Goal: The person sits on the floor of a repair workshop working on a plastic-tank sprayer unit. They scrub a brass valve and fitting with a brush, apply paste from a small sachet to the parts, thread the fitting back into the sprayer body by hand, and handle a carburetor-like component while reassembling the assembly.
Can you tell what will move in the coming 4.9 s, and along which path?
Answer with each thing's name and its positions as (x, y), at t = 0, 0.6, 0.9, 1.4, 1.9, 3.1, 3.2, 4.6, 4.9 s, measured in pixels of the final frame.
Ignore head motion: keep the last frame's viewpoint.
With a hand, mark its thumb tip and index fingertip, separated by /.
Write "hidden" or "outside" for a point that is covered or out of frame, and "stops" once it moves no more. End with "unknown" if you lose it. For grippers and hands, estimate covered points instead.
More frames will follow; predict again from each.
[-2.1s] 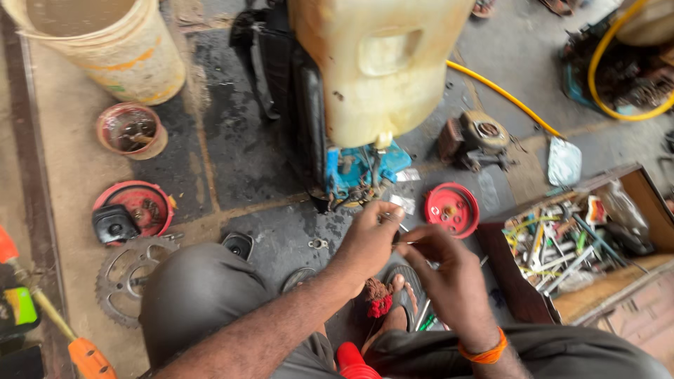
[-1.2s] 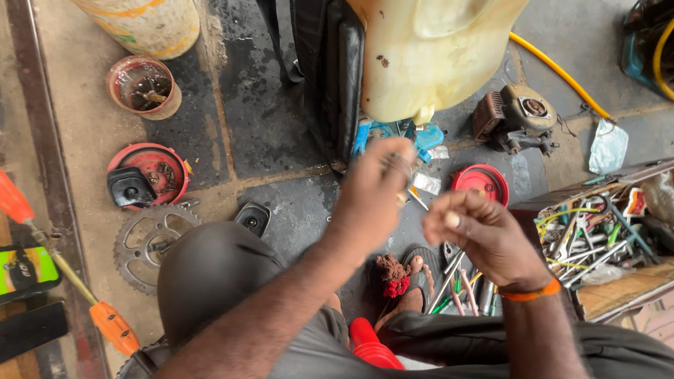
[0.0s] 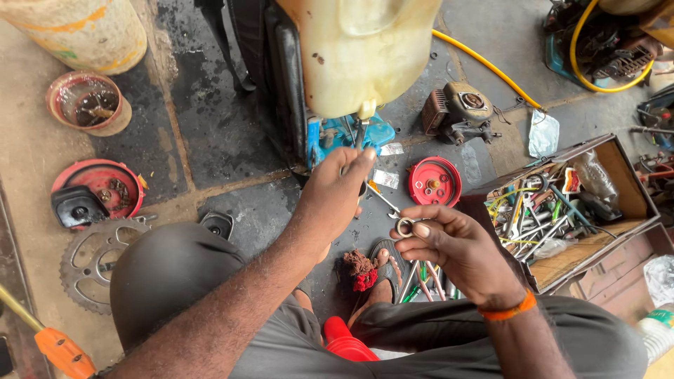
brass pump manifold: (362, 189) (377, 214) (381, 210) (384, 208) (365, 167) (338, 146) (341, 146) (363, 189) (361, 193)
small ring seal: (405, 226) (423, 201) (384, 205) (389, 205) hidden hidden hidden hidden (413, 205)
left hand: (370, 153)/(371, 171) (377, 189)/(387, 196) (379, 183)/(386, 189) (387, 177)/(390, 186) (355, 131)/(367, 139) (323, 112)/(340, 122) (328, 108)/(347, 119) (389, 186)/(382, 195) (388, 194)/(377, 198)
right hand: (423, 227)/(405, 214) (425, 213)/(417, 203) (383, 231)/(386, 211) (386, 224)/(399, 206) (361, 274)/(358, 271) (329, 243)/(326, 239) (368, 242)/(371, 239) (425, 202)/(411, 192) (421, 207)/(413, 196)

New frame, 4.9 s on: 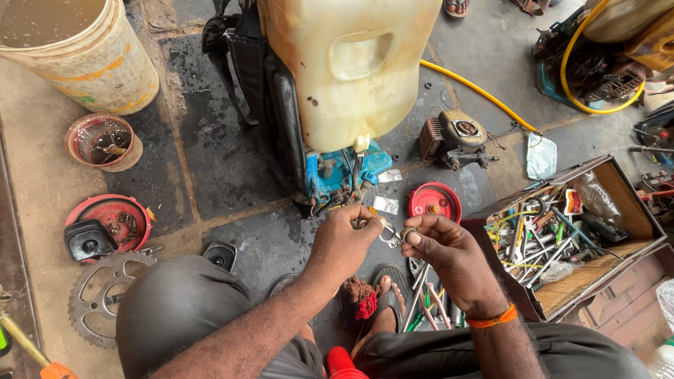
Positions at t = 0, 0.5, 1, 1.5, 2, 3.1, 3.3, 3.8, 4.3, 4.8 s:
brass pump manifold: (358, 223) (360, 229) (364, 221) (380, 232) (374, 218) hidden hidden (175, 310) (135, 331) (142, 330)
small ring seal: (409, 235) (391, 246) (390, 227) (389, 206) hidden hidden hidden hidden hidden hidden
left hand: (383, 224)/(374, 228) (386, 230)/(384, 237) (360, 195)/(370, 197) (374, 202)/(383, 215) (367, 200)/(380, 211) (426, 225)/(449, 228) (397, 246)/(417, 247) (196, 306)/(202, 301) (149, 326)/(123, 318) (153, 324)/(135, 319)
right hand: (417, 237)/(408, 226) (399, 245)/(399, 239) (464, 229)/(451, 223) (399, 227)/(406, 208) (364, 246)/(382, 210) (417, 236)/(422, 188) (396, 237)/(389, 194) (388, 224)/(387, 165) (240, 212)/(234, 198) (186, 279)/(179, 272)

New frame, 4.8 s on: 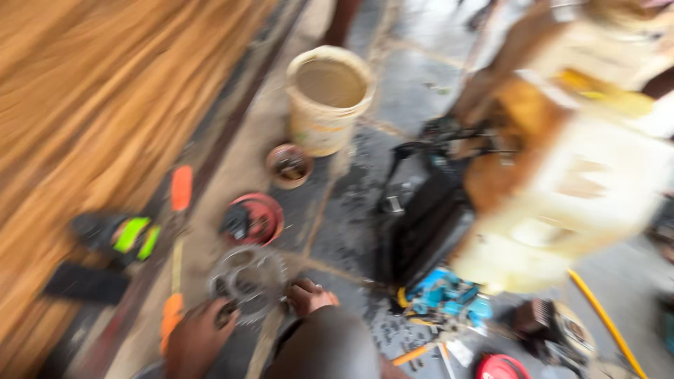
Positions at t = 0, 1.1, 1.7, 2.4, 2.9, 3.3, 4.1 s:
brass pump manifold: (225, 313) (475, 371) outside outside (474, 367) (487, 371) (501, 377)
left hand: (236, 314)/(226, 300) (497, 335)/(482, 356) (507, 348)/(490, 370) (518, 363)/(499, 378) (477, 331)/(475, 346) (485, 329)/(466, 340) (501, 323)/(517, 358)
right hand: (285, 297)/(283, 287) outside outside/(498, 376) outside outside/(501, 367) outside/(514, 369) outside/(507, 372)

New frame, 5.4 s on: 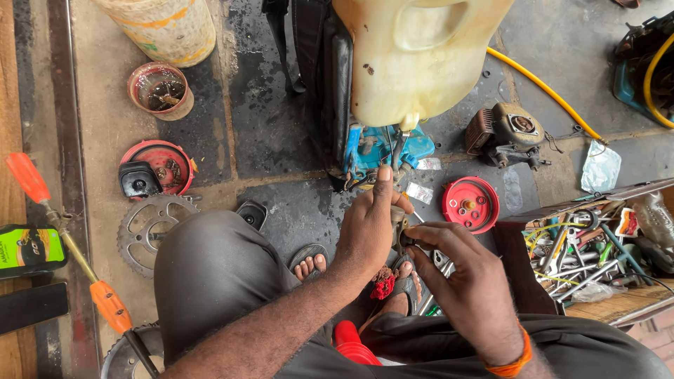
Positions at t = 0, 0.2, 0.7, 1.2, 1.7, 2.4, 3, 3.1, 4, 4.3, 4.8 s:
brass pump manifold: (399, 227) (400, 226) (398, 233) (392, 229) (374, 223) (316, 200) (343, 207) (358, 203) (358, 182) (357, 182) (363, 179)
valve assembly with short orange hose: hidden hidden hidden (360, 225) (368, 213) (375, 202) (365, 180) (367, 183) (355, 192) (354, 197) (366, 196)
steel bolt: hidden hidden hidden hidden hidden hidden hidden hidden hidden (403, 215) (391, 188)
left hand: (383, 171)/(406, 217) (383, 170)/(407, 216) (381, 175)/(400, 217) (367, 167)/(398, 203) (342, 167)/(379, 198) (267, 166)/(314, 181) (302, 188)/(335, 190) (318, 174)/(358, 180) (325, 162)/(362, 175) (325, 162)/(360, 177) (332, 161)/(370, 177)
right hand: (414, 258)/(414, 232) (413, 253)/(415, 229) (401, 255)/(407, 234) (409, 241)/(405, 232) (375, 254)/(390, 214) (406, 150)/(400, 150) (405, 154)/(392, 163) (405, 158)/(394, 161) (387, 216)/(390, 211) (393, 211)/(397, 212) (400, 198)/(397, 191)

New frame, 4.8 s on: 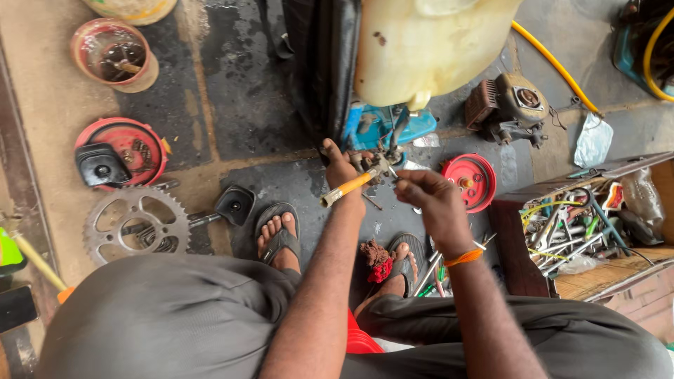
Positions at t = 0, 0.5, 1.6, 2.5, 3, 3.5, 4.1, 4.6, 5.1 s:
brass pump manifold: (360, 161) (367, 159) (358, 157) (355, 149) (356, 152) (360, 153) (350, 157) stops
valve assembly with short orange hose: (363, 179) (374, 174) (361, 173) (354, 158) (359, 166) (366, 173) (347, 173) (349, 171) (347, 167)
left hand: (327, 141)/(368, 159) (323, 133)/(374, 151) (322, 138)/(365, 152) (318, 129)/(354, 142) (322, 129)/(359, 148) (326, 125)/(364, 152) (315, 128)/(351, 152) (313, 128)/(348, 151) (314, 127)/(355, 147)
right hand: (403, 184)/(399, 175) (388, 179)/(393, 174) (375, 175)/(390, 177) (373, 175)/(380, 168) (375, 176)/(382, 172) (377, 176)/(381, 177) (363, 173)/(372, 178) (367, 180)/(373, 182) (533, 159)/(491, 139)

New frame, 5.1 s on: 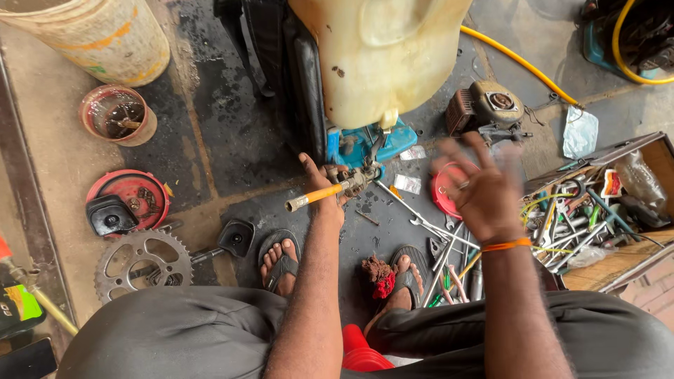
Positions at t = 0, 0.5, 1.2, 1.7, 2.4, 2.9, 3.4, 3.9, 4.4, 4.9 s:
brass pump manifold: (338, 175) (333, 172) (320, 178) (323, 178) (315, 173) (325, 168) hidden hidden hidden hidden
valve assembly with short orange hose: (337, 188) (330, 183) (306, 188) (312, 186) (301, 166) (313, 163) (368, 173) (397, 160) (362, 165) (337, 176)
red and brown rag: (379, 276) (350, 276) (340, 279) (340, 279) (340, 279) (340, 279) (340, 279) (340, 279) (364, 269) (387, 259)
long steel T-handle wrench: (427, 223) (427, 223) (427, 223) (427, 223) (408, 235) (402, 230) stops
steel bolt: (366, 217) (366, 217) (366, 217) (366, 217) (366, 217) (366, 217) (355, 234) (343, 250) (340, 250) hidden
left hand: (300, 155)/(342, 168) (298, 150)/(334, 167) (287, 155)/(323, 174) (289, 154)/(325, 170) (285, 138)/(318, 160) (291, 137)/(323, 159) (326, 144)/(353, 165) (337, 137)/(368, 158) (320, 128)/(347, 150) (311, 133)/(342, 158)
right hand: (508, 158)/(467, 144) (350, 286)/(347, 276) (436, 208)/(446, 195) (456, 189)/(458, 189) (398, 234)/(393, 226) (350, 220)/(347, 208) (317, 203)/(319, 186) (330, 238)/(337, 230) (353, 268)/(349, 253) (384, 244)/(375, 237)

